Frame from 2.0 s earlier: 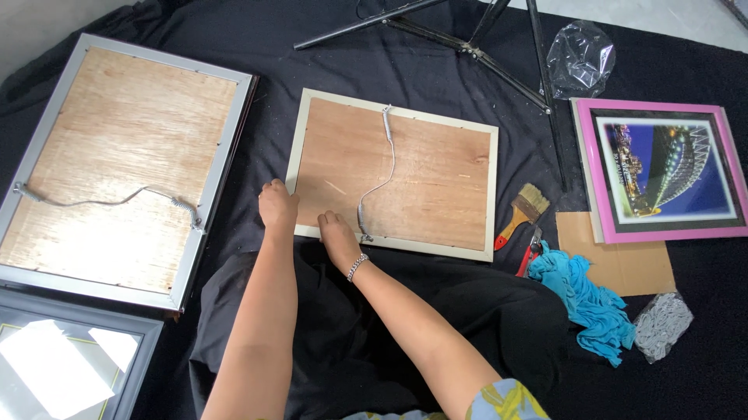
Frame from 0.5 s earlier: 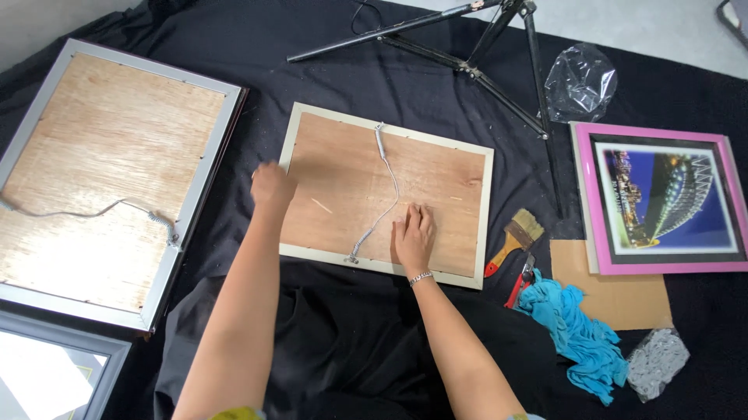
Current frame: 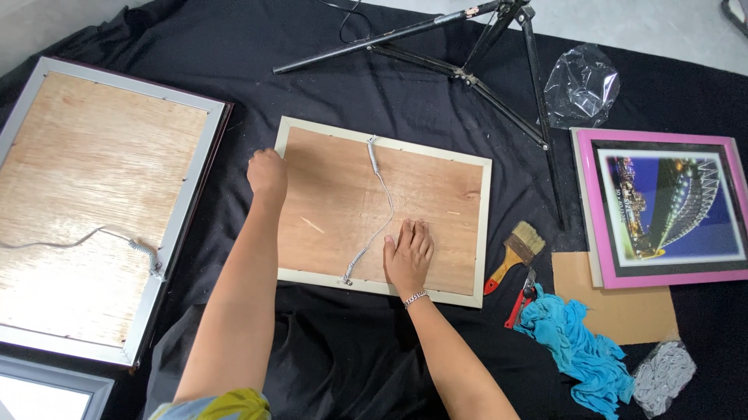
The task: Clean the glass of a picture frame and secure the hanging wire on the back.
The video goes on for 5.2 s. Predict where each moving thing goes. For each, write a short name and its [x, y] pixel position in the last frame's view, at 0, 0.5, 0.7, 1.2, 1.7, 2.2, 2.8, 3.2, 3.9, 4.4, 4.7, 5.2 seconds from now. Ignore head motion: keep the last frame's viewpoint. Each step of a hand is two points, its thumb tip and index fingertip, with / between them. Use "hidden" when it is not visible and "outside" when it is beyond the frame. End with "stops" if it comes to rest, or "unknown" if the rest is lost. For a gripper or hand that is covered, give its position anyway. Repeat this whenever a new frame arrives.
grey hanging wire: [390, 216] [390, 216] [390, 216] [390, 216] [390, 216] [390, 216] [390, 216] [390, 216] [398, 194] [395, 195] [379, 187] [371, 192]
left hand: [281, 161]/[268, 161] [275, 159]/[268, 158] [271, 158]/[267, 155] [321, 128]/[331, 119] [320, 128]/[330, 119] [355, 152]/[344, 118] [369, 236]/[358, 230] [339, 213]/[334, 205] [371, 242]/[362, 235] [374, 241]/[368, 229] [365, 231]/[364, 225] [362, 222]/[364, 218]
right hand: [386, 238]/[406, 221] [385, 236]/[405, 220] [385, 235]/[405, 219] [383, 236]/[404, 219] [385, 231]/[406, 215] [383, 231]/[404, 215] [436, 235]/[436, 229] [429, 238]/[427, 234] [375, 257]/[387, 233] [372, 264]/[386, 229] [373, 262]/[387, 226] [377, 235]/[376, 230]

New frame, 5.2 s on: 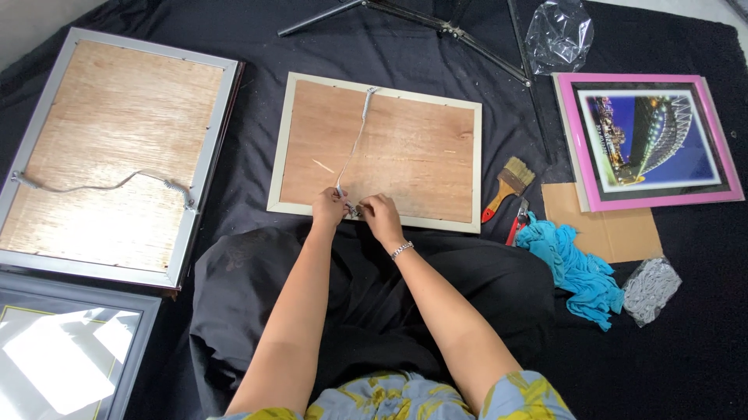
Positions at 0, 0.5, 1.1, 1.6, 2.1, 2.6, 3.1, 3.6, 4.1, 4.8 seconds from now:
right hand: [361, 210]/[359, 204] [356, 214]/[357, 213] [357, 209]/[359, 208] [352, 213]/[354, 203] [362, 198]/[359, 204] [349, 211]/[350, 200] [356, 205]/[356, 214] [348, 215]/[352, 208] [348, 224]/[355, 206] [353, 210]/[356, 211]

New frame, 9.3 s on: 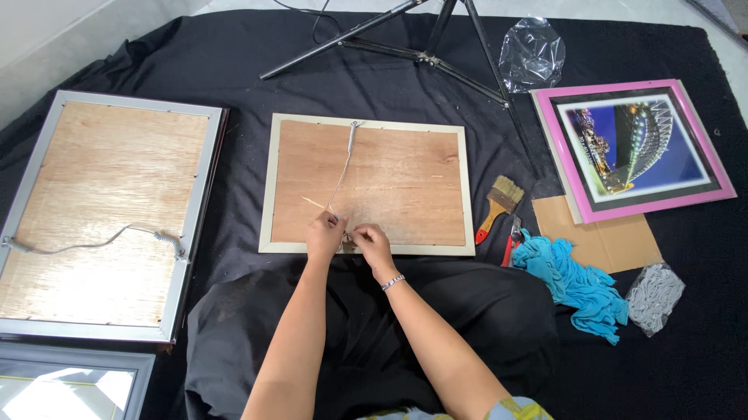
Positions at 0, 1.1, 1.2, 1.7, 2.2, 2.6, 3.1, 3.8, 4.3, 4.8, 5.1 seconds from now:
right hand: [350, 232]/[350, 235] [343, 236]/[346, 233] [345, 234]/[346, 235] [342, 235]/[345, 231] [354, 229]/[347, 232] [360, 230]/[357, 237] [343, 233]/[344, 232] [345, 234]/[347, 234] [360, 228]/[357, 241] [371, 221]/[360, 239] [354, 232]/[355, 241]

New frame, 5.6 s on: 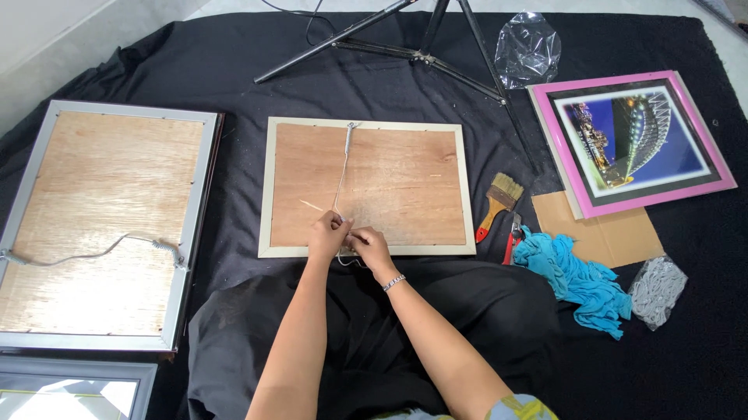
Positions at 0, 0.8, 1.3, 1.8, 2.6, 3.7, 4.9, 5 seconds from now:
right hand: [342, 236]/[342, 233] [353, 227]/[353, 233] [377, 216]/[368, 226] [350, 232]/[352, 221] [347, 235]/[353, 234] [356, 231]/[354, 235] [351, 241]/[353, 229] [348, 240]/[349, 235]

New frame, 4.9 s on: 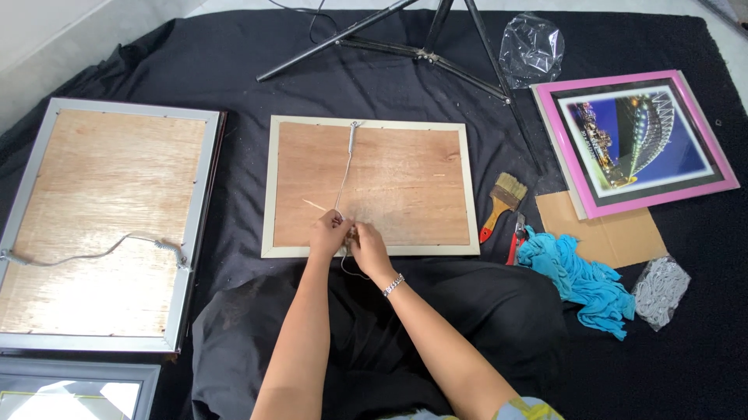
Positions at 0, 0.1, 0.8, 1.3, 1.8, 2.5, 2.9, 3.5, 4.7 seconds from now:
right hand: [350, 240]/[351, 228] [347, 239]/[348, 234] [357, 232]/[356, 230] [340, 243]/[342, 251] [351, 233]/[352, 230] [349, 227]/[349, 230] [347, 230]/[361, 248] [353, 265]/[368, 278] [350, 237]/[352, 240]

